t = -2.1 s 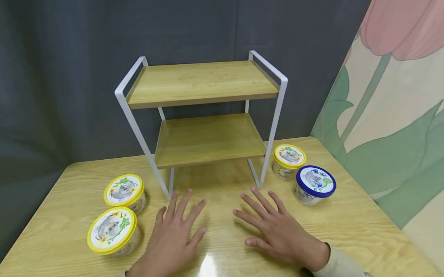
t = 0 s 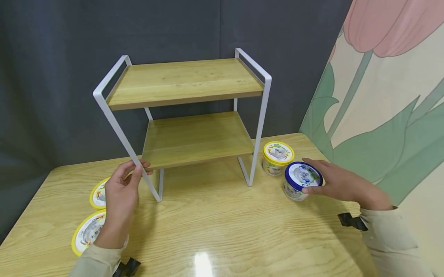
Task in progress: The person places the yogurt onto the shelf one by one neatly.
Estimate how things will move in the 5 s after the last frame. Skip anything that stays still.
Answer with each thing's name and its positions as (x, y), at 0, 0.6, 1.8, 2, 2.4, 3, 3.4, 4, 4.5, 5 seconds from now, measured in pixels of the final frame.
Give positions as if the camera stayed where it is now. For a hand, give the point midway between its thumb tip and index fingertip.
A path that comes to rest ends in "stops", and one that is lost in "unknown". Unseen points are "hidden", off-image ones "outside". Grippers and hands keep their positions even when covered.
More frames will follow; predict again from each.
blue-lidded yogurt tub: (302, 181) (301, 180) (298, 183) (296, 184) (288, 187) (268, 196) (256, 198) (244, 202) stops
right hand: (307, 175) (305, 175) (303, 181) (301, 181) (293, 185) (274, 193) (265, 195) (253, 199) (249, 201) (251, 198)

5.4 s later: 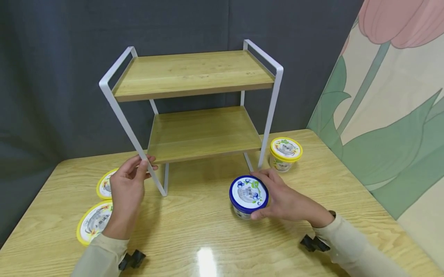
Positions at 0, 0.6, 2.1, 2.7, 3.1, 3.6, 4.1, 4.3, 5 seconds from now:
blue-lidded yogurt tub: (248, 197) (246, 197) (244, 139) (240, 139) (236, 137) (235, 133) (235, 132) stops
right hand: (255, 194) (254, 195) (254, 138) (252, 134) (249, 129) (249, 124) (252, 123) stops

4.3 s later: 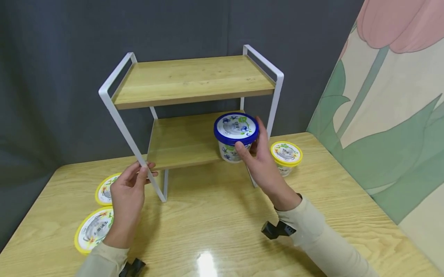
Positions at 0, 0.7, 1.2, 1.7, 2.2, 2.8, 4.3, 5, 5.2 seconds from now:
yellow-lidded yogurt tub: (285, 158) (285, 158) (285, 158) (285, 158) (285, 158) (285, 158) (281, 159) (286, 168) (288, 175)
right hand: (252, 127) (251, 125) (254, 129) (262, 136) (256, 142) (258, 140) (282, 145) (290, 157) (292, 164)

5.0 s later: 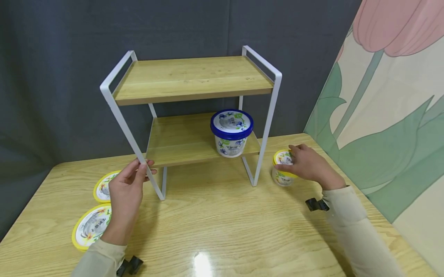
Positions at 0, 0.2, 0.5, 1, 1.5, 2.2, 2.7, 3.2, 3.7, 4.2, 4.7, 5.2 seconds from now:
yellow-lidded yogurt tub: (284, 167) (286, 173) (288, 181) (292, 180) (292, 180) (284, 186) (273, 191) (261, 194) (254, 196) (250, 197) stops
right hand: (288, 157) (289, 163) (289, 171) (299, 168) (304, 177) (295, 184) (283, 189) (271, 193) (263, 194) (259, 194) stops

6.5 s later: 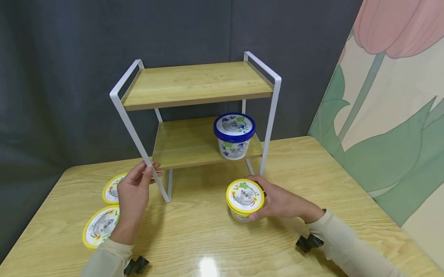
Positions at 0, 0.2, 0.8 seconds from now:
yellow-lidded yogurt tub: (244, 200) (245, 195) (255, 161)
right hand: (252, 197) (253, 192) (265, 158)

